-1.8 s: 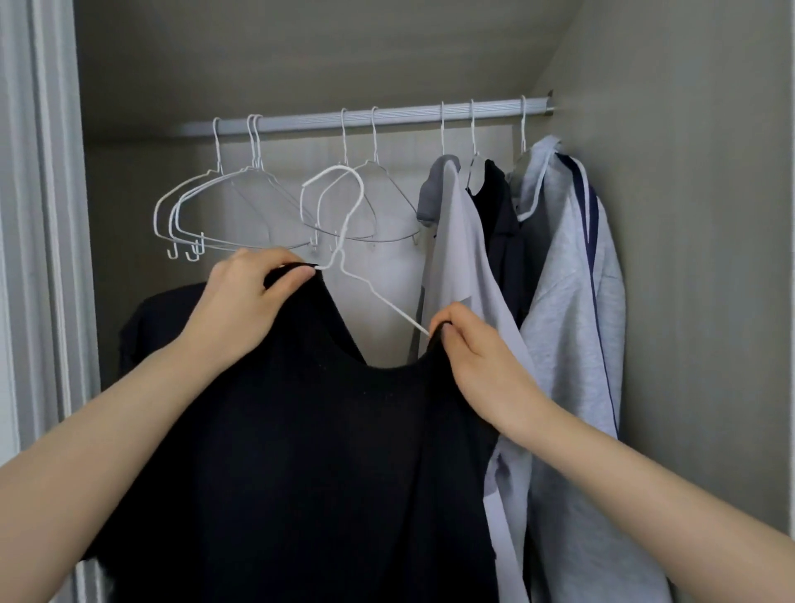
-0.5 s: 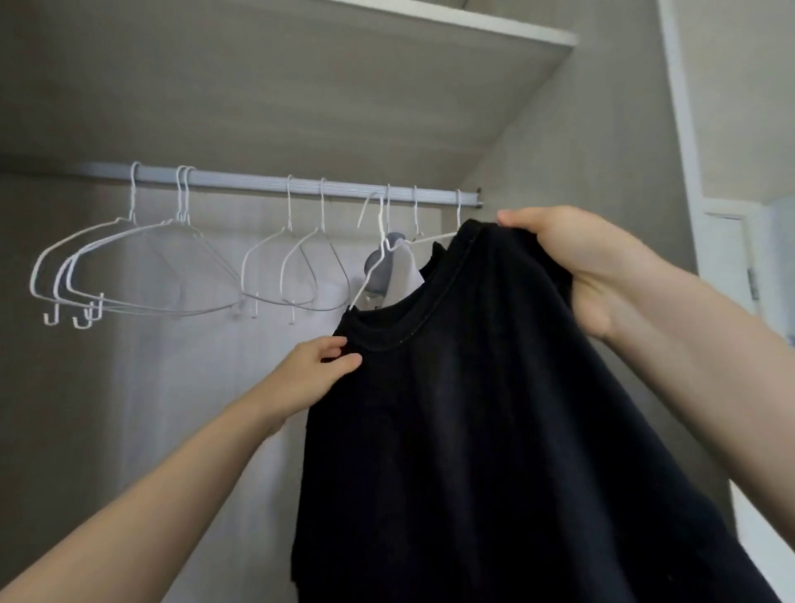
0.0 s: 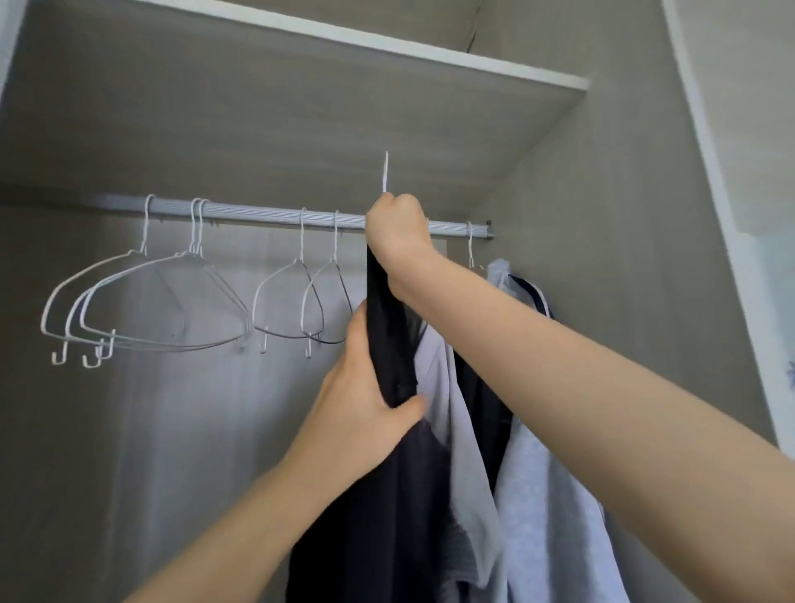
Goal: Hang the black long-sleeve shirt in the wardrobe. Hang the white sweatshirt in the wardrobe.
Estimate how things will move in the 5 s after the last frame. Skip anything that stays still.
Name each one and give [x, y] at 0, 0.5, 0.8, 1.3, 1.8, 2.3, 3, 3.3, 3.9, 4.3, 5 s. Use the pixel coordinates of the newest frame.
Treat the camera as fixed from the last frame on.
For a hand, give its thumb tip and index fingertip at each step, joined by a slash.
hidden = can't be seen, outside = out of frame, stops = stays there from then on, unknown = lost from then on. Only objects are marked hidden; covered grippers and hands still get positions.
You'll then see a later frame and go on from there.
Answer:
black long-sleeve shirt: [379, 460] [341, 436] [348, 465] [398, 523] hidden hidden hidden hidden hidden hidden hidden
white wire hanger: [385, 189] [362, 254] [362, 263] [363, 270] [363, 270] hidden hidden hidden hidden hidden hidden
left hand: [429, 393]/[383, 286] [331, 465]/[337, 407] [350, 484]/[354, 432] [367, 534]/[362, 473] outside unknown
right hand: [384, 201]/[378, 217] [396, 219]/[406, 264] [390, 284]/[383, 295] [377, 372]/[386, 345] outside unknown

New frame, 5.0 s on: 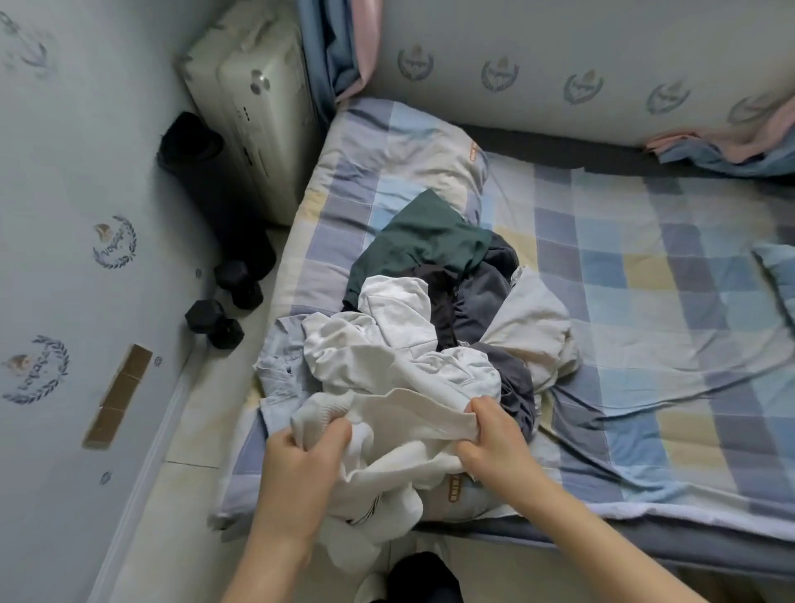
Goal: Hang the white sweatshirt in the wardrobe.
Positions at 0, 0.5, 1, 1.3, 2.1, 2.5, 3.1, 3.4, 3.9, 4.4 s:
white sweatshirt: [385, 441] [418, 595] outside hidden hidden hidden hidden hidden hidden hidden
left hand: [352, 427]/[342, 458] outside/[155, 602] outside outside unknown
right hand: [463, 443]/[470, 435] outside unknown

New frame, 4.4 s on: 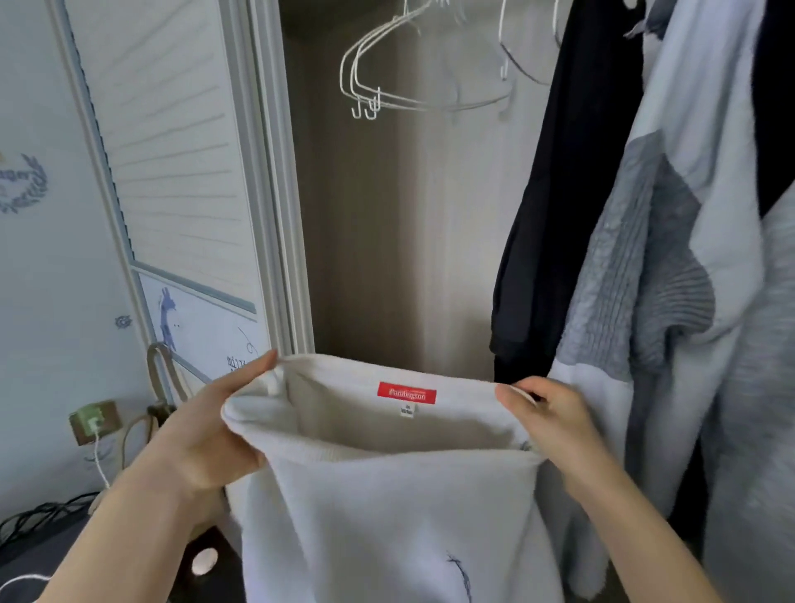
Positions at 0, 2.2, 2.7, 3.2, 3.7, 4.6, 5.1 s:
white sweatshirt: [397, 497] [285, 349] [313, 436] [319, 462] [338, 447] [466, 398] [482, 382]
white wire hanger: [556, 25] outside [509, 226] [408, 322] [422, 348] [578, 273] [551, 195]
left hand: [279, 367]/[296, 375] [306, 235]/[297, 257] [339, 260]/[325, 280] [333, 281]/[320, 298] [417, 241]/[412, 270] [545, 164]/[570, 169] [512, 90]/[453, 156]
right hand: [499, 389]/[503, 405] outside [537, 218]/[512, 224] [541, 313]/[501, 337] [515, 351]/[482, 368] [651, 344]/[608, 353] [598, 304]/[529, 336]

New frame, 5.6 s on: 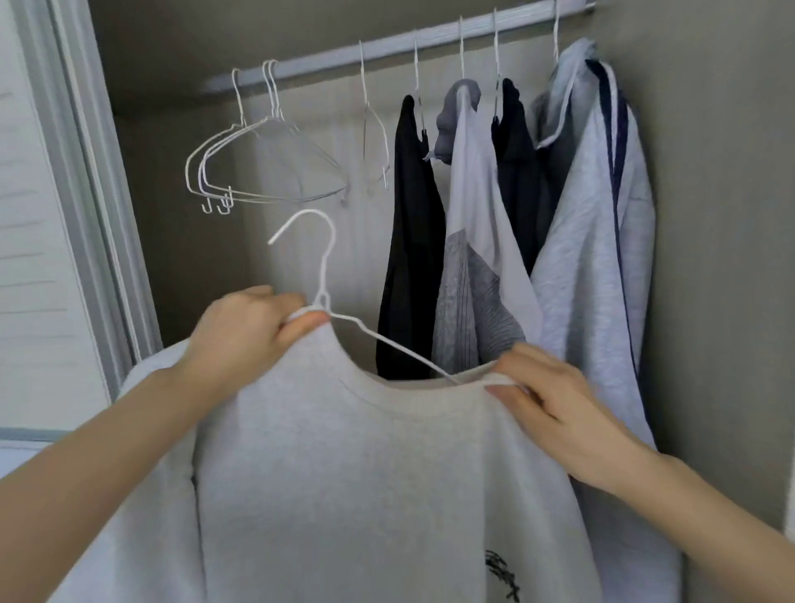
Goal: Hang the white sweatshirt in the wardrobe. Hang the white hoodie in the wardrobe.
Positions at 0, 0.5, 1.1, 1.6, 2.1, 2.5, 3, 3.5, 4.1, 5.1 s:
white sweatshirt: [342, 485] [382, 497] [358, 462] [429, 349] [355, 308] [340, 261] [356, 284] [343, 329] [339, 389] hidden
white wire hanger: [335, 329] [342, 320] [267, 275] [277, 121] outside outside [368, 94] [339, 93] [338, 87] hidden
left hand: [321, 311]/[279, 330] [258, 344]/[231, 382] [247, 316]/[247, 346] [306, 310]/[303, 280] [329, 166]/[342, 149] [326, 240]/[320, 238] [333, 248]/[343, 268] [318, 336]/[319, 301] [212, 510]/[219, 481] unknown
right hand: [488, 375]/[515, 400] [482, 339]/[475, 324] [479, 307]/[446, 339] [418, 30]/[385, 75] outside/[317, 42] [326, 10]/[331, 36] [373, 124]/[376, 120] [374, 171]/[361, 123] [210, 367]/[214, 320] unknown

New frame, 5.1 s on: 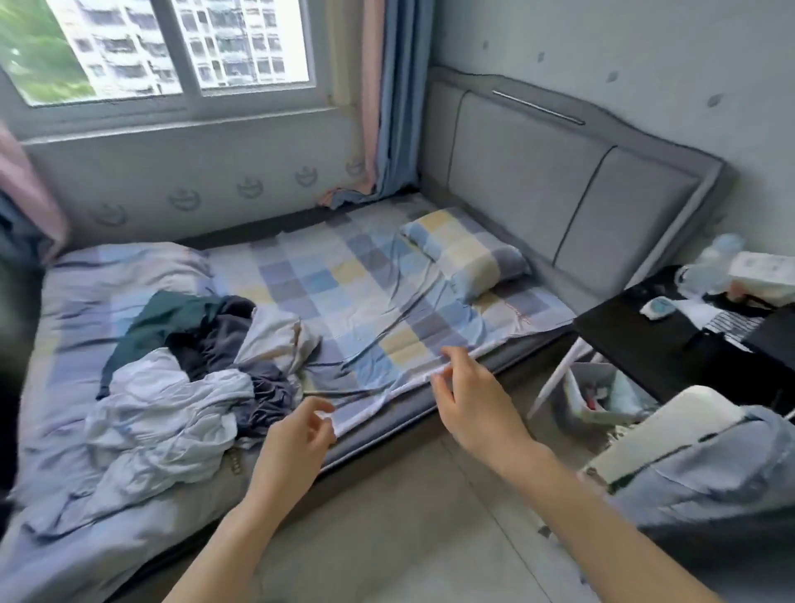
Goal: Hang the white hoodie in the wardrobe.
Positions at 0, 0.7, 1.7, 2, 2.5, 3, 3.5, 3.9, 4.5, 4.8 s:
white hoodie with blue letters: [168, 416] [168, 416] [167, 400] [159, 378] [87, 288] [66, 283] [50, 284] [176, 337] [602, 577] outside
left hand: [326, 420]/[336, 415] [111, 455]/[118, 453] [175, 383]/[161, 394] [107, 386]/[107, 386] outside outside [80, 269]/[58, 271] [199, 253]/[218, 266] outside outside
right hand: [435, 367]/[441, 343] [202, 398]/[214, 402] [214, 411]/[208, 416] [206, 342]/[195, 346] [180, 248]/[173, 244] [136, 183]/[132, 186] [156, 133]/[113, 135] [424, 254]/[424, 241] [607, 573]/[652, 563] outside

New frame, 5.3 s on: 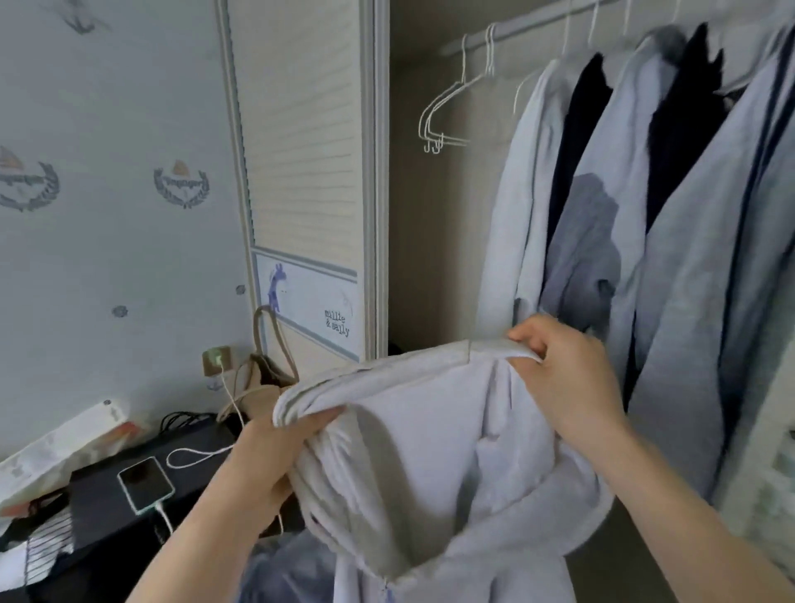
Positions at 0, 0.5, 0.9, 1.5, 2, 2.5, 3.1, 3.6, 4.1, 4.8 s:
white hoodie with blue letters: [435, 485] [430, 333] [432, 267] [425, 245] [419, 240] [418, 268] [411, 294] [402, 308] [423, 314] [446, 297]
white wire hanger: [528, 85] [528, 85] [528, 85] [543, 91] [522, 63] [452, 117] [476, 180] [487, 208] [458, 251] [504, 222]
left hand: [337, 406]/[323, 419] [383, 221]/[373, 239] [428, 167]/[413, 181] [436, 179]/[413, 179] [426, 184]/[411, 174] [418, 196]/[404, 191] [408, 210]/[394, 211] [408, 213]/[398, 209] [438, 193]/[421, 193] [478, 165]/[460, 183]
right hand: [513, 346]/[507, 344] [484, 246]/[498, 266] [463, 95]/[456, 92] [537, 100]/[544, 98] [530, 59]/[536, 61] [493, 127]/[485, 135] [568, 173]/[551, 182] [580, 215]/[563, 226] [510, 277]/[506, 288] [547, 255]/[533, 280]

